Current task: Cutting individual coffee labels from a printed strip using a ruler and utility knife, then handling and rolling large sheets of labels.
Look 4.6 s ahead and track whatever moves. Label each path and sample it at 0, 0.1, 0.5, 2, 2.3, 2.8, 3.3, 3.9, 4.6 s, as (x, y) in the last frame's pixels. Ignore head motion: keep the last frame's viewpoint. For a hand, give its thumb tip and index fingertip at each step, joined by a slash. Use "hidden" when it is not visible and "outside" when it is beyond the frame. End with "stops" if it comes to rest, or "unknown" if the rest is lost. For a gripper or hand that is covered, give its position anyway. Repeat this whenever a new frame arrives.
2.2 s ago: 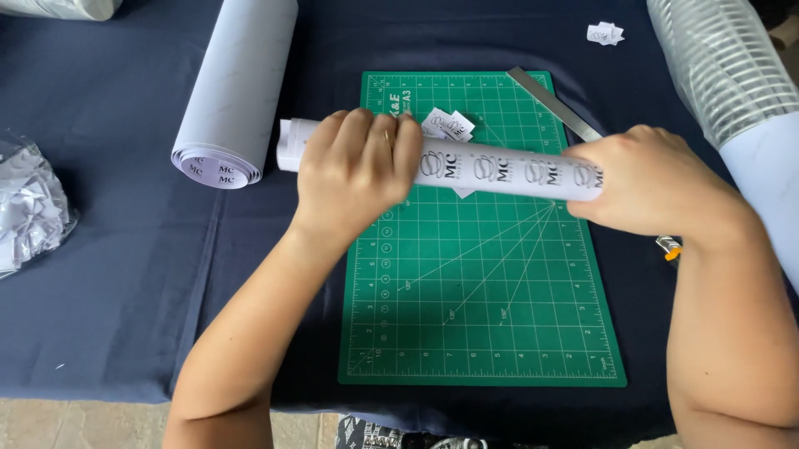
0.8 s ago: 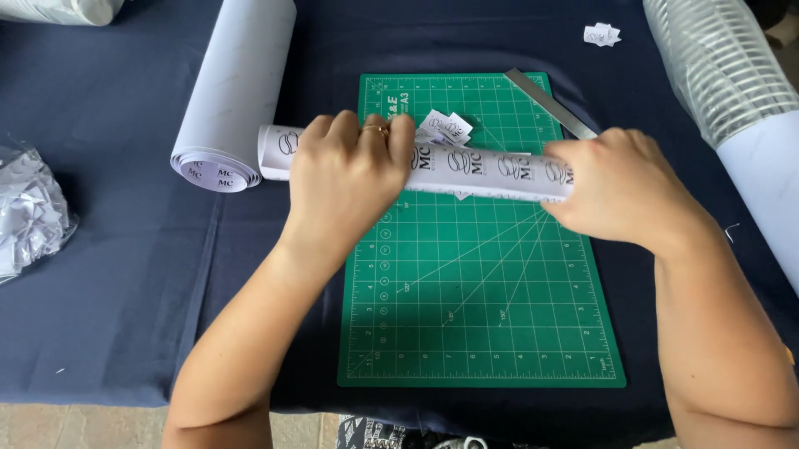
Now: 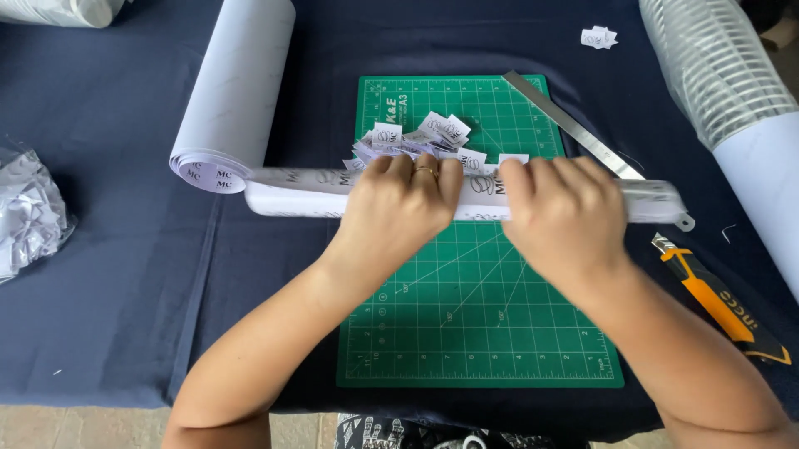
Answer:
printed MC Coffee label sheet: (464, 197) (497, 214) (501, 212) (464, 177) (470, 171) (503, 155) (496, 145) (480, 121) (459, 161)
left hand: (423, 180)/(432, 183) (432, 202)/(438, 202) (466, 199)/(475, 191) (469, 166)/(421, 100) (453, 150)/(403, 86) (436, 125)/(379, 71) (392, 92)/(325, 49) (298, 39)/(266, 94) (234, 70)/(237, 122)
right hand: (517, 183)/(515, 186) (507, 179)/(504, 196) (522, 192)/(522, 198) (526, 206)/(459, 140) (601, 154)/(472, 114) (704, 108)/(645, 17) (753, 69)/outside (676, 36)/(690, 64) (640, 158)/(639, 83)

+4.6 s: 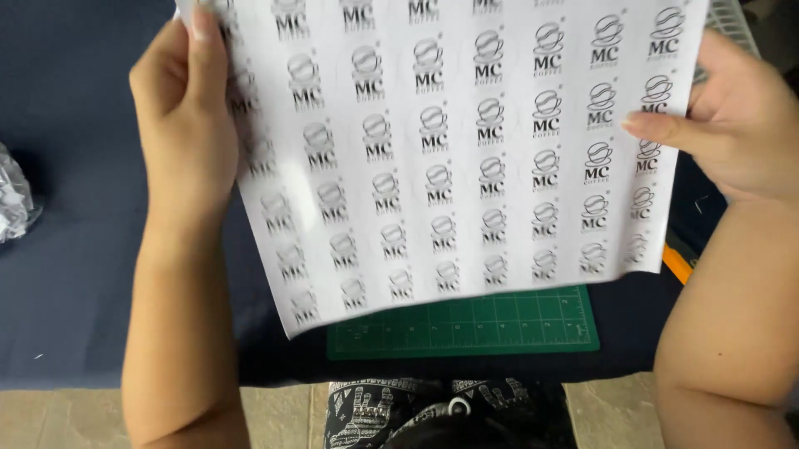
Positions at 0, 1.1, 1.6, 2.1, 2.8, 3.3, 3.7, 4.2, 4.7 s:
printed MC Coffee label sheet: (449, 125) (418, 259) (438, 257) (437, 289) (427, 301) (421, 240) (411, 241) stops
steel ruler: (577, 150) (577, 150) (577, 150) (577, 150) (577, 150) (577, 150) (574, 167) (618, 198) (720, 201)
pile of cut labels: hidden (378, 116) (378, 116) (378, 116) (404, 114) (414, 108) stops
right hand: (630, 122)/(632, 43) (504, 274)/(533, 210) (507, 325)/(526, 240) (520, 315)/(492, 231) (438, 153)/(414, 139) (582, 124)/(593, 109) (614, 190)/(629, 183) (656, 178)/(654, 186) (695, 164)/(656, 184)

